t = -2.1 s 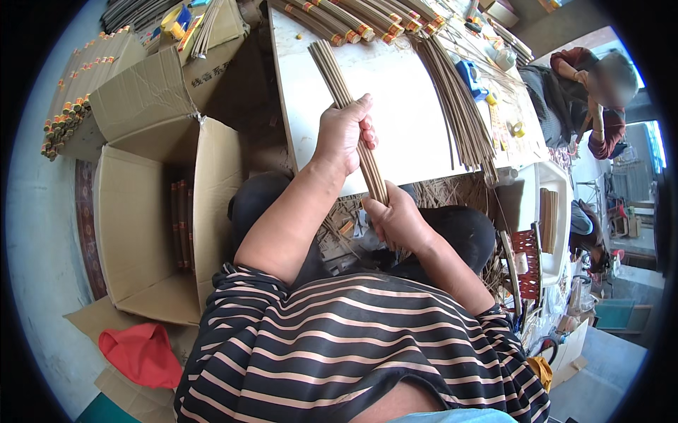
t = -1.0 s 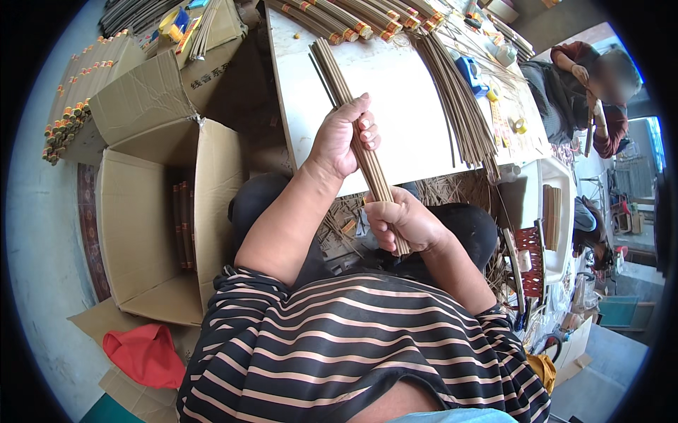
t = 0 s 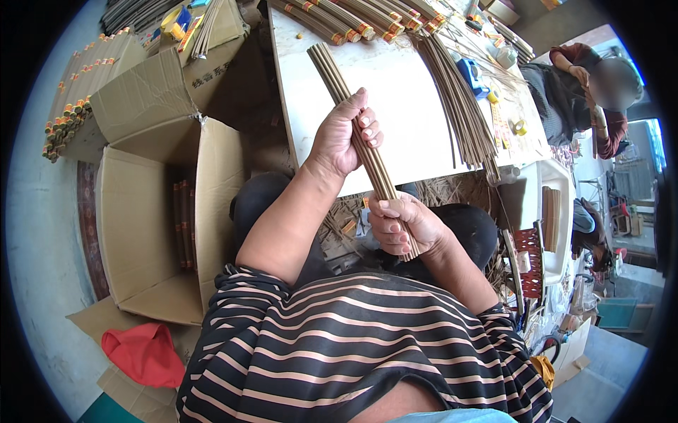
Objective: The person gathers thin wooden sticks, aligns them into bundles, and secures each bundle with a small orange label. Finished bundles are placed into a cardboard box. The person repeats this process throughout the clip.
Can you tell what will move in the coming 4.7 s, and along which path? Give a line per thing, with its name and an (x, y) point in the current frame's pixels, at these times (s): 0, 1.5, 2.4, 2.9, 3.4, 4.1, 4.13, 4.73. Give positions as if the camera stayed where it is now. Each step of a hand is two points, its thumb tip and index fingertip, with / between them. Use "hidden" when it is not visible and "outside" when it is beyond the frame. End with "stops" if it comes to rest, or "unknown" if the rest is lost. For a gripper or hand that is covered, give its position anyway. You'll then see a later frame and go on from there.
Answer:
bundle of thin wooden sticks: (367, 148) (363, 135) (355, 129) (281, 105) (346, 123) (344, 137) (344, 137) (343, 128)
left hand: (363, 91)/(359, 110) (375, 104)/(369, 125) (365, 95)/(362, 115) (264, 67)/(274, 90) (355, 89)/(352, 109) (346, 84)/(343, 105) (346, 85)/(344, 105) (348, 94)/(344, 114)
right hand: (376, 202)/(388, 217) (365, 195)/(373, 199) (385, 175)/(390, 178) (468, 197)/(470, 194) (427, 132)/(433, 127) (356, 197)/(366, 202) (356, 195)/(367, 198) (354, 192)/(372, 192)

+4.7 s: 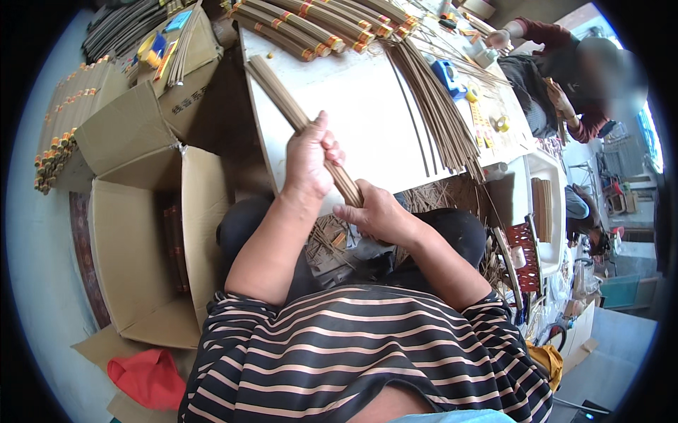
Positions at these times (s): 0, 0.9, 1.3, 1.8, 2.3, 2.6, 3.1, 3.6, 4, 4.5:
left hand: (322, 112)/(320, 132) (317, 101)/(323, 124) (311, 104)/(318, 126) (314, 110)/(316, 135) (310, 99)/(313, 119) (306, 97)/(313, 121) (317, 102)/(316, 127) (314, 103)/(310, 128) (322, 107)/(318, 127) (323, 108)/(319, 126)
right hand: (335, 210)/(355, 208) (432, 142)/(438, 145) (438, 141)/(443, 144) (359, 183)/(359, 170) (340, 209)/(350, 210) (339, 214)/(354, 226) (337, 214)/(349, 219) (333, 216)/(347, 215) (338, 208)/(355, 208) (337, 211)/(352, 211)

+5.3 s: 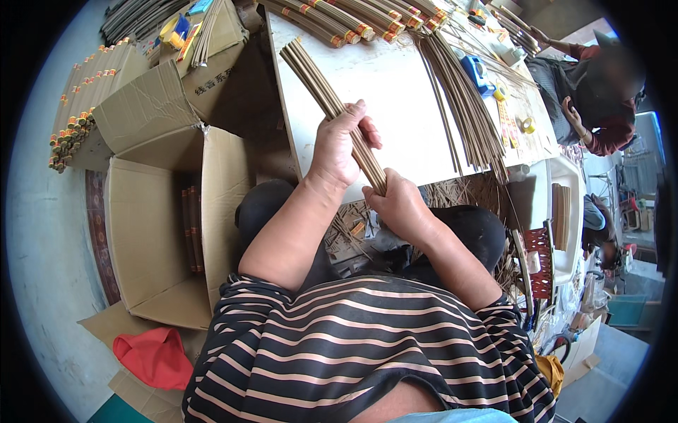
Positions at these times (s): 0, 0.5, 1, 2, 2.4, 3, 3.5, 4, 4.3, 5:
bundle of thin wooden sticks: (352, 135) (356, 138) (353, 132) (353, 139) (351, 149) (356, 140) (346, 122) (354, 124) (355, 126) (345, 127)
left hand: (360, 101)/(363, 117) (353, 95)/(357, 119) (359, 100)/(358, 119) (347, 92)/(353, 115) (323, 80)/(334, 104) (362, 99)/(360, 123) (358, 100)/(369, 124) (364, 103)/(373, 125) (359, 100)/(373, 125) (346, 91)/(348, 112)
right hand: (365, 190)/(381, 192) (358, 196)/(372, 202) (361, 195)/(374, 200) (361, 199)/(371, 202) (365, 213)/(373, 218) (359, 205)/(367, 209) (374, 176)/(383, 167) (374, 178)/(384, 177) (378, 176)/(383, 177) (404, 165)/(408, 167)

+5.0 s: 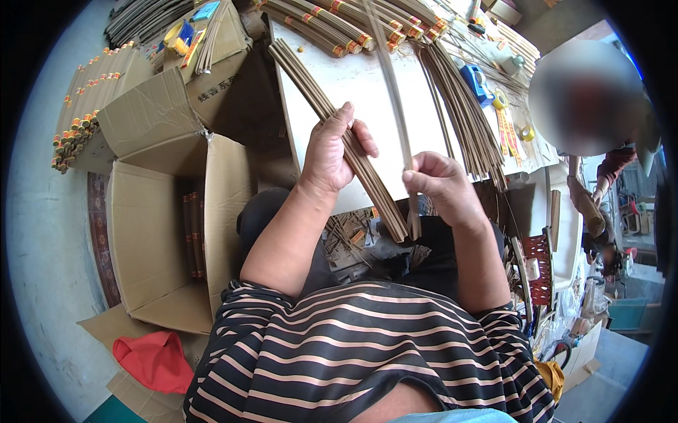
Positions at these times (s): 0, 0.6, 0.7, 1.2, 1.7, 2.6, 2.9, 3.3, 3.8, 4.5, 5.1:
bundle of thin wooden sticks: (346, 137) (345, 138) (347, 138) (339, 149) (333, 143) (339, 137) (352, 145) (325, 138) (354, 149) (363, 153) (361, 151)
small bunch of wooden sticks: (398, 116) (430, 123) (431, 122) (431, 122) (431, 122) (431, 122) (431, 122) (431, 122) (430, 115) stops
left hand: (347, 102)/(349, 123) (346, 100)/(347, 125) (350, 103)/(349, 127) (327, 90)/(332, 115) (322, 91)/(326, 116) (342, 98)/(344, 122) (343, 101)/(351, 124) (306, 90)/(318, 112) (346, 103)/(352, 126) (357, 108)/(362, 131) (341, 104)/(363, 130)
right hand: (404, 175)/(407, 176) (434, 141)/(445, 137) (389, 160)/(398, 149) (348, 211)/(358, 218) (360, 200)/(367, 201) (353, 195)/(364, 202) (354, 202)/(372, 216) (436, 150)/(450, 146) (439, 149)/(447, 147) (447, 145)/(453, 146) (384, 181)/(391, 178)

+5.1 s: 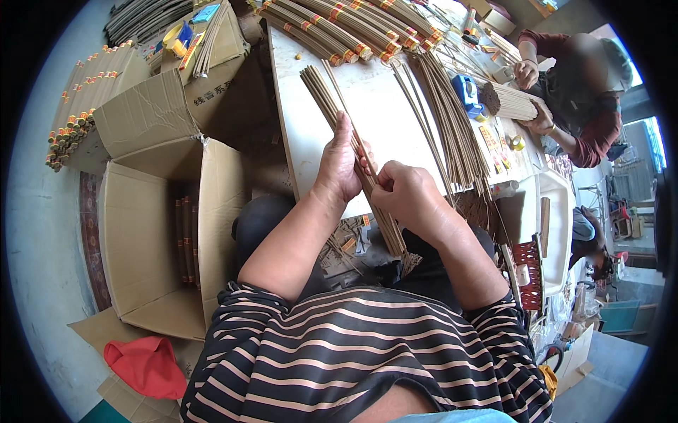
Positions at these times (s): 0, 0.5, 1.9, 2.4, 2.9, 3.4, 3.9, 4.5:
single thin wooden stick: hidden hidden (402, 168) (369, 162) hidden hidden hidden hidden
few thin wooden sticks: hidden hidden hidden hidden hidden hidden (461, 136) (455, 175)
left hand: (337, 113)/(358, 138) (354, 120)/(356, 138) (357, 120)/(364, 144) (353, 121)/(360, 142) (362, 131)/(358, 139) (363, 130)/(357, 138) (361, 130)/(355, 138) (369, 135)/(375, 144)
right hand: (378, 189)/(385, 186) (399, 158)/(405, 159) (406, 180)/(408, 182) (376, 190)/(383, 185) (462, 142)/(467, 146) (461, 145)/(465, 147) (462, 147)/(467, 149) (460, 186)/(458, 194)

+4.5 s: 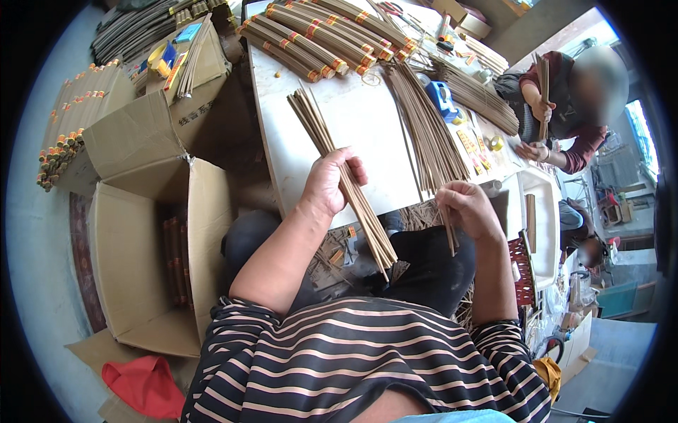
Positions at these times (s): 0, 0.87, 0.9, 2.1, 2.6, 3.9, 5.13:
bundle of thin wooden sticks: (343, 177) (340, 172) (341, 172) (351, 112) (347, 106) (387, 127) (386, 127)
few thin wooden sticks: (434, 180) (364, 183) (364, 183) hidden hidden hidden hidden
left hand: (348, 147)/(355, 156) (345, 142)/(351, 149) (345, 141)/(350, 149) (408, 112)/(390, 95) (400, 105)/(385, 98) (419, 124)/(408, 121) (415, 119)/(393, 120)
right hand: (440, 190)/(438, 198) (374, 192)/(374, 204) (374, 192)/(375, 204) (341, 160)/(349, 141) (334, 158)/(338, 142) (460, 119)/(456, 87) unknown

